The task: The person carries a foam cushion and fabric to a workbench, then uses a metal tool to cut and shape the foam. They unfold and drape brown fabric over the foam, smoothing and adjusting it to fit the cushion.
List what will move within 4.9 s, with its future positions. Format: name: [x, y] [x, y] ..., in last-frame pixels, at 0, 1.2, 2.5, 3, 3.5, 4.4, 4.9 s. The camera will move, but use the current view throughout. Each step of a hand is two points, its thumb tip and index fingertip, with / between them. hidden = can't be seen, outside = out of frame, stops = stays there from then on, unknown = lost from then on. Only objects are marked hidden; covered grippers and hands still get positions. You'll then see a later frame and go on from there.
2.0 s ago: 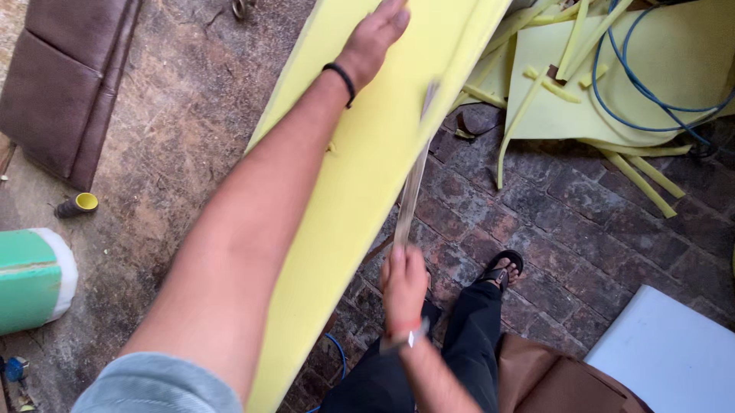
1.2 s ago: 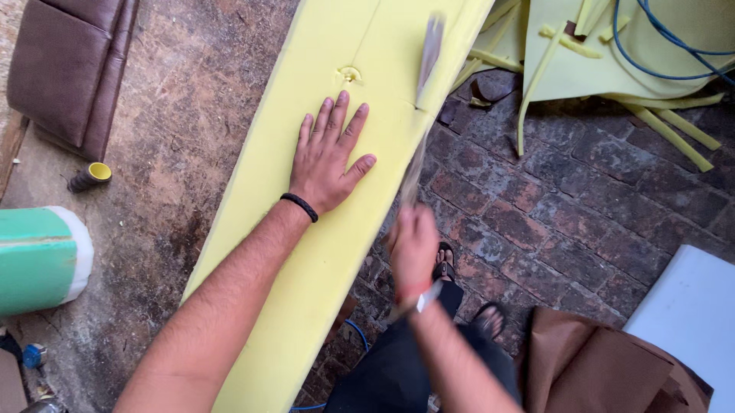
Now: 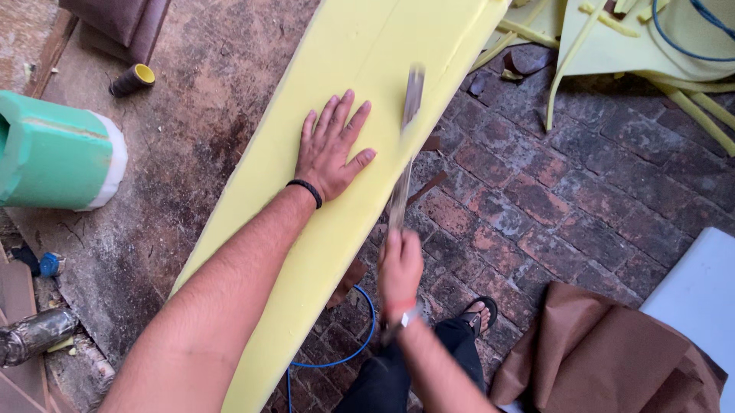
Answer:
long flat metal blade: [405, 155] [356, 286] [302, 357] [288, 381] [284, 392] [325, 391] [364, 346]
left hand: [373, 154]/[365, 104] [307, 280]/[303, 228] [258, 296]/[245, 255] [263, 292]/[250, 250] [274, 281]/[260, 242] [275, 283]/[264, 242] [280, 278]/[267, 243]
right hand: [394, 236]/[389, 245] [342, 336]/[337, 340] [291, 408]/[287, 412] outside outside outside outside

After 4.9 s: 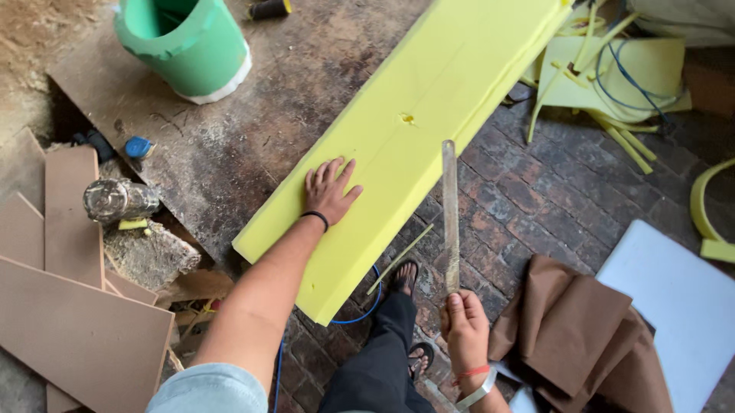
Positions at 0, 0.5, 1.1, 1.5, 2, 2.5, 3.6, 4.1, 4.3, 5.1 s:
long flat metal blade: [450, 220] [457, 76] outside outside outside outside outside outside stops
thin yellow foam strip: [511, 80] [511, 80] [507, 73] [548, 92] [561, 100] [579, 50] hidden hidden hidden hidden
left hand: [359, 189]/[352, 160] [356, 170]/[352, 169] [444, 160]/[446, 158] [504, 151]/[511, 144] [528, 94]/[528, 88] [550, 10]/outside [496, 63]/[476, 63] [439, 75]/[394, 82] [443, 54]/[389, 69] [427, 61]/[379, 58]
right hand: [453, 296]/[447, 303] [491, 210]/[486, 217] [554, 131]/[549, 140] [661, 112]/[652, 121] [615, 77]/[608, 85] [680, 70]/[670, 78] outside outside outside outside

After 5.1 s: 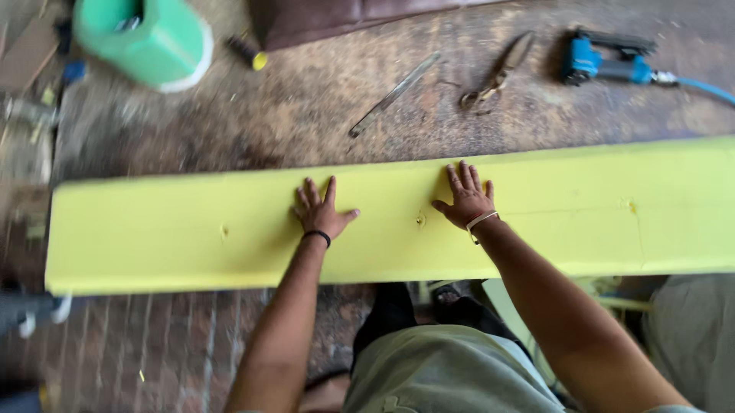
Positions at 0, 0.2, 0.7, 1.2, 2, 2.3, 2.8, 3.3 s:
left hand: [358, 217]/[331, 179] [345, 244]/[322, 214] outside outside outside outside outside outside
right hand: [433, 204]/[450, 164] [422, 192]/[436, 147] [371, 194]/[378, 168] outside outside outside [329, 390]/[328, 374] [283, 397]/[272, 393]

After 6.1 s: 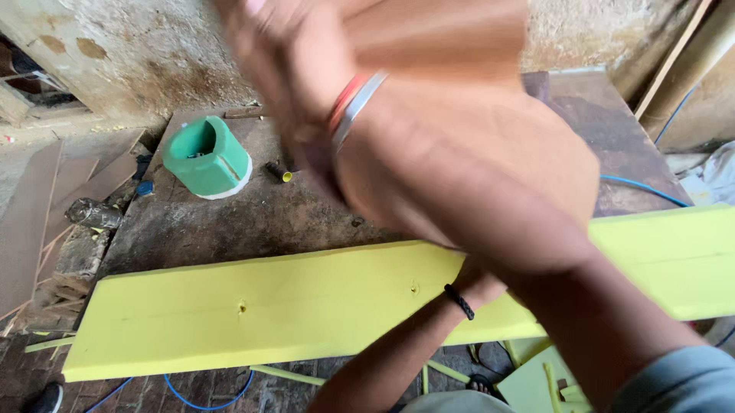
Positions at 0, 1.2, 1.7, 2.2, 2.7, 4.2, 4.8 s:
brown fabric sheet: [459, 126] [386, 275] [385, 282] [382, 294] [393, 277] [321, 304] [315, 300]
left hand: [516, 267]/[509, 268] [385, 332]/[389, 330] [322, 362]/[316, 359] [316, 370]/[314, 369] [326, 356]/[317, 355] [320, 311]/[311, 311] [311, 309]/[308, 304]
right hand: [228, 17]/[228, 2] [554, 265]/[555, 261] [569, 311]/[570, 314] [569, 315]/[574, 325] [556, 270]/[557, 269] [441, 318]/[458, 296] [430, 295]/[435, 290]

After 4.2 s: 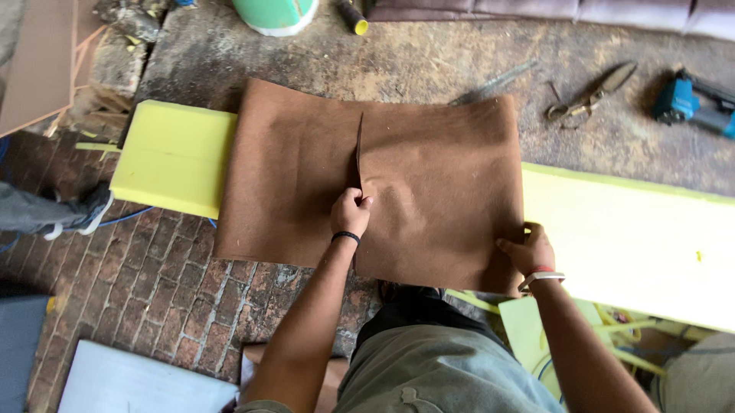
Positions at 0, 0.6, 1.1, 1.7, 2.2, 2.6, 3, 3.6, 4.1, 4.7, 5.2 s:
brown fabric sheet: [373, 189] [368, 183] [358, 176] [384, 192] [334, 183] [335, 181] [341, 187] [378, 192] [633, 228] [611, 236] [613, 239]
left hand: [371, 197]/[360, 194] [361, 190]/[359, 185] [368, 177]/[367, 159] [397, 214]/[401, 176] [403, 184]/[404, 160] [340, 186]/[339, 173] [256, 186]/[235, 182] [275, 180]/[274, 172] [466, 211]/[458, 187] [475, 233]/[461, 231] [486, 241]/[472, 241]
right hand: [500, 242]/[527, 224] [499, 217]/[504, 211] [445, 189]/[453, 157] [523, 225]/[534, 203] [394, 218]/[399, 177] [352, 218]/[360, 186] [418, 222]/[443, 213] [462, 221]/[482, 202] outside [717, 271]/[733, 261] [667, 271]/[705, 251]

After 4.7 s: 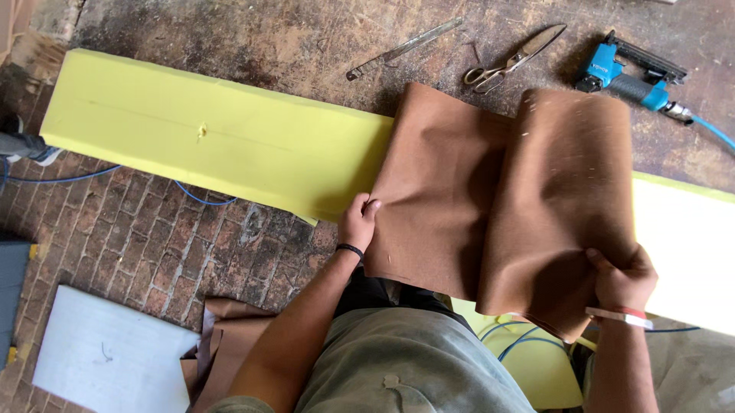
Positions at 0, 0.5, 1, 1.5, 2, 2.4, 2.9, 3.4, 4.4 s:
brown fabric sheet: [502, 206] [497, 209] [491, 201] [488, 192] [482, 195] [478, 199] [479, 201] [477, 193] [491, 217]
left hand: [379, 198]/[370, 195] [390, 206]/[376, 205] [396, 211]/[386, 211] [353, 260]/[347, 256] [385, 216]/[376, 212] [375, 220]/[367, 222] [379, 223]/[366, 222] [369, 233]/[366, 232] [373, 237]/[374, 227]
right hand: [594, 246]/[611, 237] [542, 242]/[575, 224] [387, 134]/[403, 109] [381, 121]/[388, 97] [418, 124]/[406, 113] [413, 122]/[404, 109] [409, 119]/[407, 109] [422, 93]/[418, 89] [584, 263]/[592, 264]

